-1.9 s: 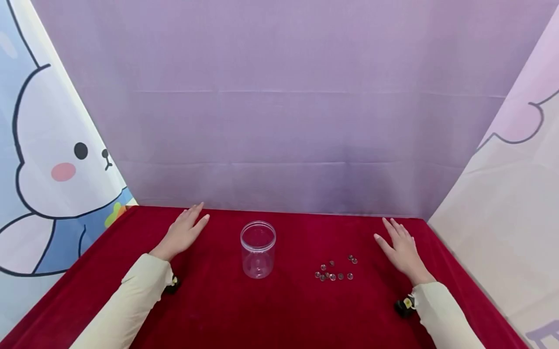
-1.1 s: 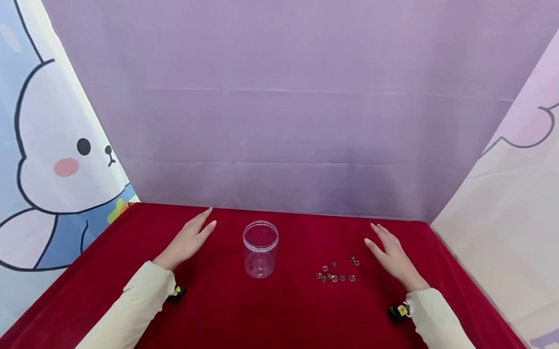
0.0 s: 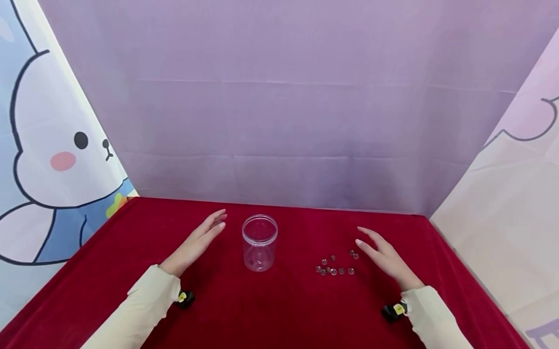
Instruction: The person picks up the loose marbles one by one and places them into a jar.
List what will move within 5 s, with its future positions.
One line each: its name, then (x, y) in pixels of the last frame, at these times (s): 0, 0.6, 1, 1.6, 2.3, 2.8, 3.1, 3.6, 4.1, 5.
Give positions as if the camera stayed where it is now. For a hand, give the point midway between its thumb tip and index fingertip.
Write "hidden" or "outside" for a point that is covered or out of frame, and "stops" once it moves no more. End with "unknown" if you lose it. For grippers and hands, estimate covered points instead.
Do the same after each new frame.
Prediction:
left hand: (223, 219) (236, 230) (239, 232) (243, 232) (250, 234) (254, 235) (255, 235) (257, 235) stops
right hand: (357, 236) (353, 244) (353, 250) (356, 252) stops

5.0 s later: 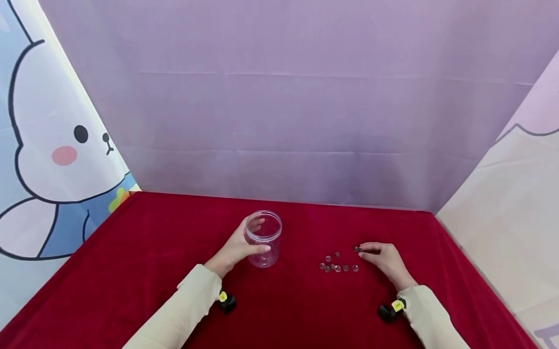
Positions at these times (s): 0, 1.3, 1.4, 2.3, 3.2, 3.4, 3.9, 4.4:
small clear glass marble: (361, 250) (362, 245) (362, 245) (356, 240) (353, 237) (350, 236) (343, 234) (340, 235)
right hand: (357, 251) (360, 247) (360, 247) (355, 243) (353, 238) (350, 238) (343, 236) (339, 237)

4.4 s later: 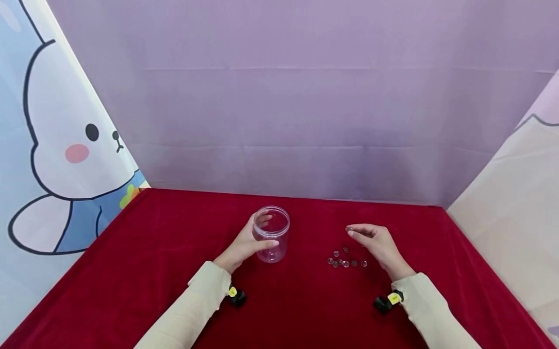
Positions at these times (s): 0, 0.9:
small clear glass marble: (348, 229) (335, 226)
right hand: (347, 230) (335, 228)

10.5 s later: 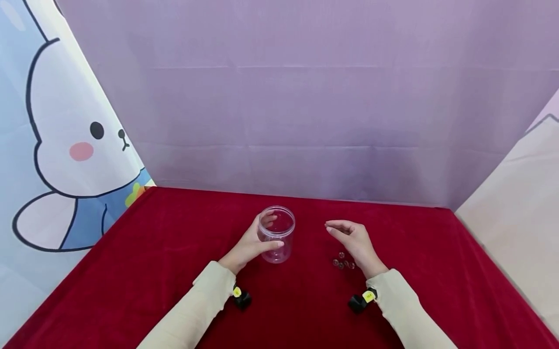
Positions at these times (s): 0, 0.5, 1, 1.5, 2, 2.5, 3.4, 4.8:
right hand: (326, 227) (337, 227) (348, 230) (359, 231) (367, 229) (369, 231) (368, 235) (368, 243)

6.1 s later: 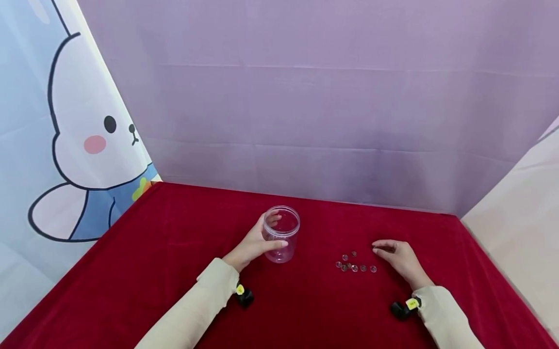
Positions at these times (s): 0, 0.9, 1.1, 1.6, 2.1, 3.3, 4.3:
small clear glass marble: (374, 246) (372, 237) (370, 234) (365, 233) (359, 233) (336, 228) (321, 224)
right hand: (372, 249) (370, 239) (370, 237) (365, 236) (360, 235) (336, 231) (320, 227)

